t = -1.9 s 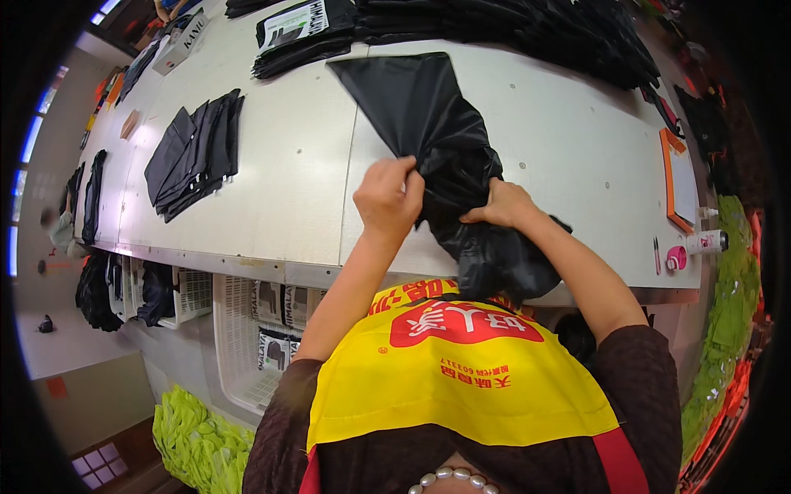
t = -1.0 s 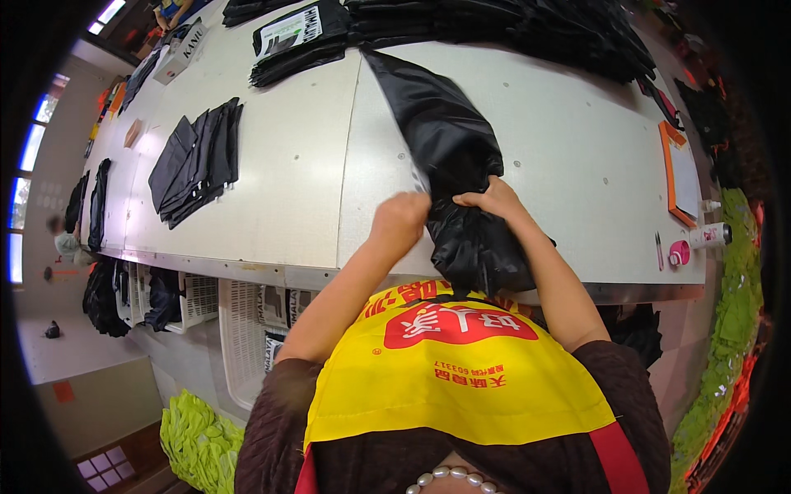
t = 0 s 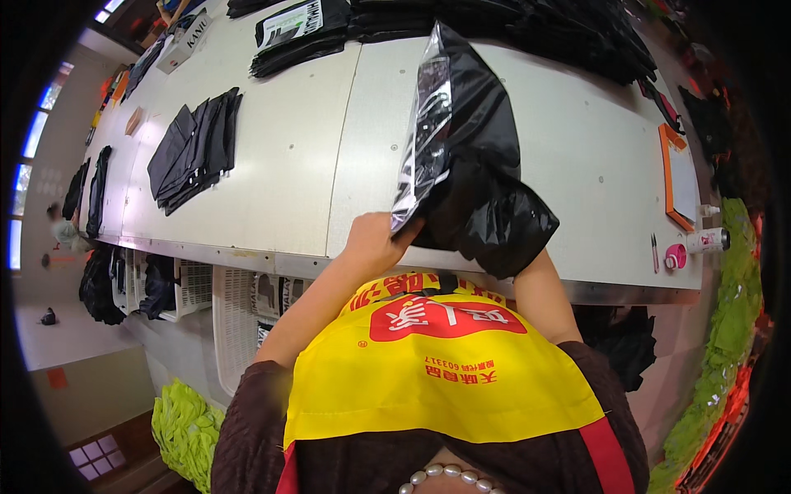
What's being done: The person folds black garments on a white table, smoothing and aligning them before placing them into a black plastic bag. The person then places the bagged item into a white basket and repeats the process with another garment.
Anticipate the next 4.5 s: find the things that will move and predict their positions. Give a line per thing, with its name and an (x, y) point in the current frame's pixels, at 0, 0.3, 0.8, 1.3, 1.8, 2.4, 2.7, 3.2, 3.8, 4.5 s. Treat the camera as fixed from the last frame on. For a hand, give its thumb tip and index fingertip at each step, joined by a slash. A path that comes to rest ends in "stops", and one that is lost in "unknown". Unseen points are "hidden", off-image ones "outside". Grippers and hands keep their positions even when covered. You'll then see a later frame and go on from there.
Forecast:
black packaging bag with HIMALAYA label: (460, 123) (465, 119) (460, 124) (450, 129) (451, 127) (453, 125) (456, 120) (459, 136) (458, 134) (466, 145)
folded black garment: (488, 216) (468, 188) (446, 172) (424, 176) (415, 176) (417, 151) (419, 151) (447, 190) hidden hidden
left hand: (427, 237)/(417, 232) (470, 223)/(467, 225) (457, 208)/(455, 185) (454, 219)/(457, 216) (446, 208)/(448, 219) (440, 196)/(423, 204) (426, 199)/(424, 196) (432, 218)/(421, 218) (421, 219)/(416, 219) (422, 225)/(417, 216)
right hand: (470, 171)/(469, 170) (470, 149)/(481, 146) (441, 203)/(454, 151) (419, 206)/(428, 150) (429, 202)/(423, 150) (445, 165)/(430, 118) (457, 170)/(436, 122) (465, 198)/(440, 186) (421, 190)/(405, 189) (407, 187)/(409, 186)

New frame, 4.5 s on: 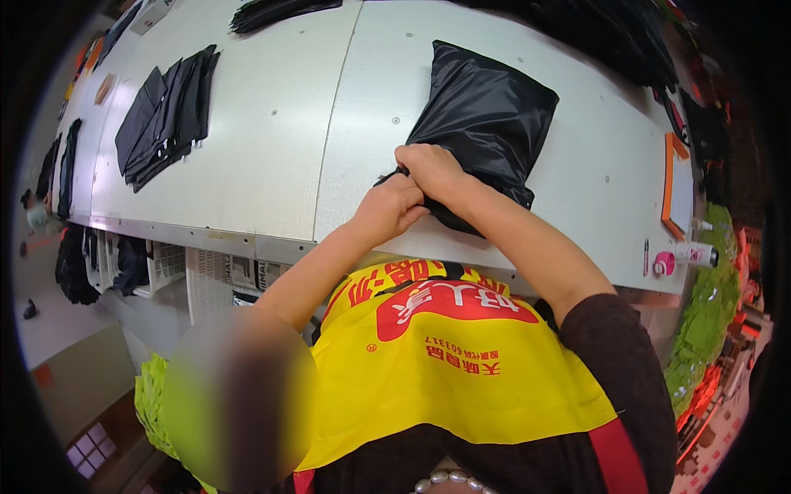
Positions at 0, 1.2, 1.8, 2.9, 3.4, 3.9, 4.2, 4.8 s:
black packaging bag with HIMALAYA label: (482, 130) (470, 128) (460, 133) (445, 139) (445, 146) (443, 157) (439, 155) (453, 143)
left hand: (426, 214)/(420, 204) (420, 209)/(420, 210) (461, 234)/(450, 221) (481, 226)/(476, 222) (480, 231)/(474, 229) (447, 255)/(437, 243) (407, 234)/(405, 228) (439, 231)/(436, 221)
right hand: (410, 168)/(411, 167) (504, 197)/(486, 173) (503, 175)/(478, 156) (466, 197)/(450, 171) (481, 199)/(461, 121) (466, 222)/(459, 149) (448, 209)/(442, 155) (433, 208)/(428, 193)

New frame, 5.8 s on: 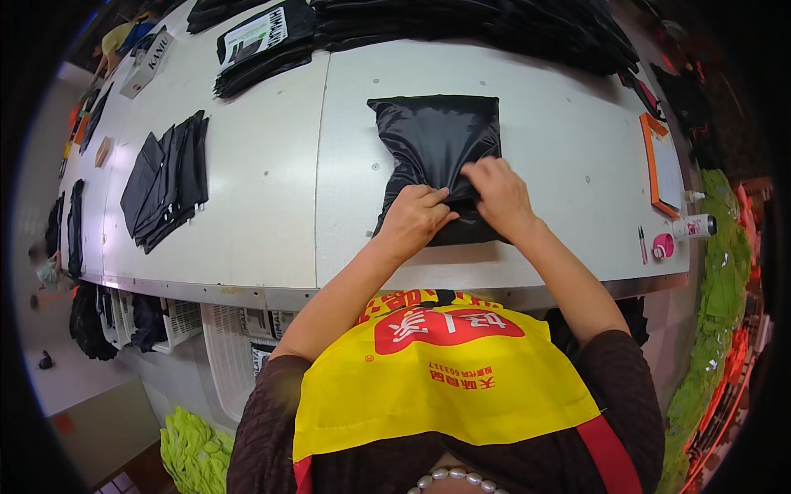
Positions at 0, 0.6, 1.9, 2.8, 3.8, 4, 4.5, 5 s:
black packaging bag with HIMALAYA label: (440, 161) (449, 162) (457, 160) (455, 159) (457, 153) (450, 149) (448, 162) (407, 159)
left hand: (451, 218)/(443, 212) (453, 219)/(443, 215) (424, 217)/(416, 199) (429, 221)/(418, 196) (431, 223)/(423, 201) (402, 204)/(419, 209) (437, 209)/(448, 223) (440, 241)/(435, 212)
right hand: (482, 188)/(471, 170) (508, 219)/(508, 203) (463, 205)/(475, 215) (472, 203)/(479, 217) (448, 211)/(455, 213) (423, 233)/(426, 229) (440, 238)/(445, 237) (484, 247)/(488, 200)

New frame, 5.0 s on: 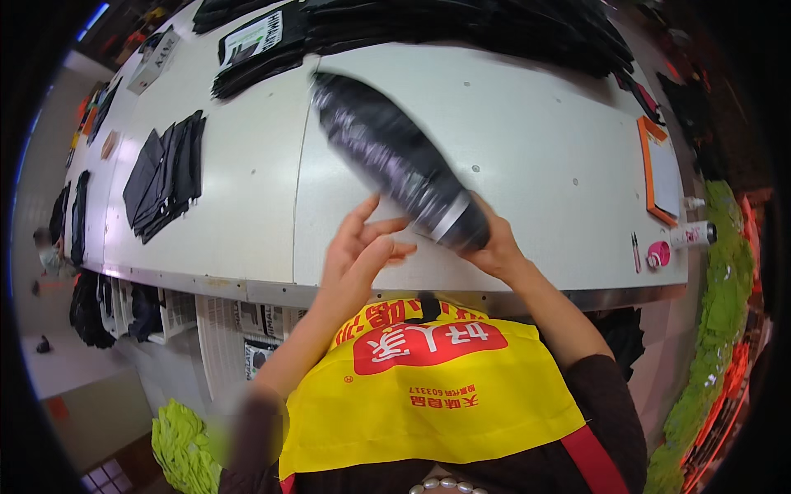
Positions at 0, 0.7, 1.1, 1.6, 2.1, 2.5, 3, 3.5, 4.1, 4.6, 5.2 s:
black packaging bag with HIMALAYA label: (398, 161) (396, 215) (423, 187) (328, 298) (251, 370) (251, 370) hidden hidden hidden hidden hidden
black hooded rain jacket: hidden hidden hidden hidden hidden hidden (604, 362) (604, 362) (605, 342) (606, 343) (638, 349)
left hand: (389, 236)/(394, 208) (386, 213)/(358, 180) (347, 248)/(309, 244) (264, 396)/(262, 392) (233, 424)/(234, 430) (334, 377)/(331, 368) (480, 307)/(485, 293) (592, 292)/(610, 263) (600, 298)/(609, 256) (600, 295)/(611, 255) (592, 287)/(612, 263)
right hand: (454, 247)/(457, 198) (402, 227)/(409, 181) (460, 221)/(459, 211) (286, 348)/(280, 308) (237, 385)/(230, 370) (412, 339)/(416, 328) (488, 372)/(490, 372) (565, 369)/(567, 369) (585, 353)/(594, 353) (593, 350)/(597, 355) (594, 368)/(587, 363)

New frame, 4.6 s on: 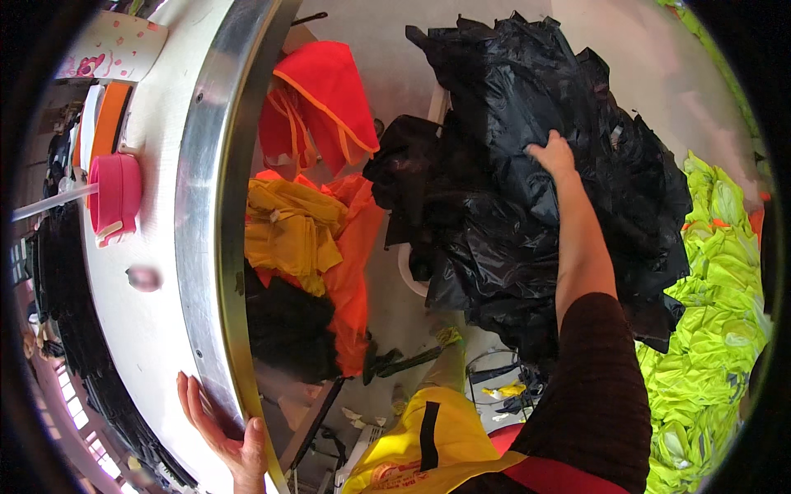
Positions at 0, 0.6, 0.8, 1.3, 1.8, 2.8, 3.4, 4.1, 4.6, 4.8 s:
black hooded rain jacket: (531, 123) (529, 150) (542, 380) outside outside (239, 443) (255, 405) (261, 393) (243, 407) (249, 407)
left hand: (256, 418)/(184, 376) (259, 397)/(198, 368) (266, 403)/(229, 387) outside/(368, 485) outside outside outside (255, 493)/(226, 487) outside/(211, 490) (197, 487)/(196, 478)
right hand: (539, 149)/(552, 138) (522, 327)/(505, 320) outside unknown

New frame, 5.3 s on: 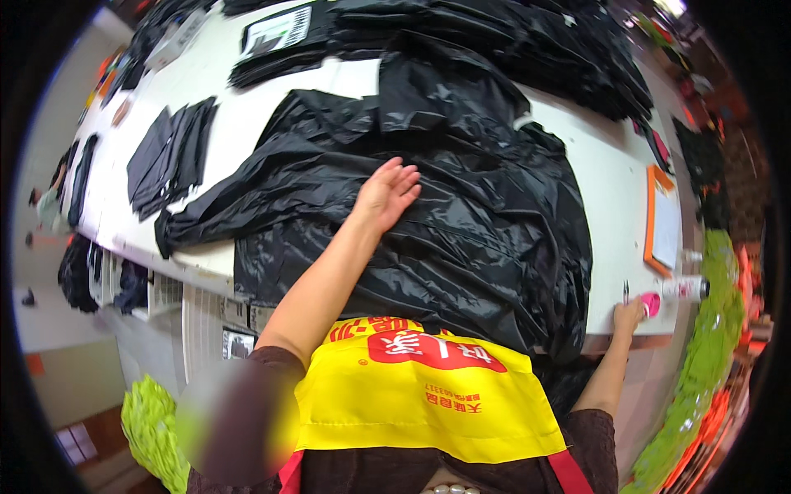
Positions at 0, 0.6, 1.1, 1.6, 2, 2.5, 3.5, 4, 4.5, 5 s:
pink thread snips: (625, 294) (616, 233) (421, 158) (386, 152) (452, 129) (511, 83) (604, 250) (604, 275) stops
left hand: (397, 166)/(396, 158) (392, 145)/(397, 146) (386, 150)/(390, 152) (375, 154)/(378, 154) (329, 152)/(348, 157) (390, 117)/(366, 109) (330, 254)/(343, 250) (362, 284)/(384, 267) (333, 231)/(359, 226) (400, 244)/(398, 221)
right hand: (625, 305)/(637, 296) (614, 237)/(613, 235) (440, 151)/(428, 176) (403, 145)/(400, 169) (448, 135)/(444, 143) (500, 98)/(510, 90) (610, 238)/(614, 228) (393, 254)/(395, 251) (398, 283)/(428, 245) (438, 238)/(433, 197)

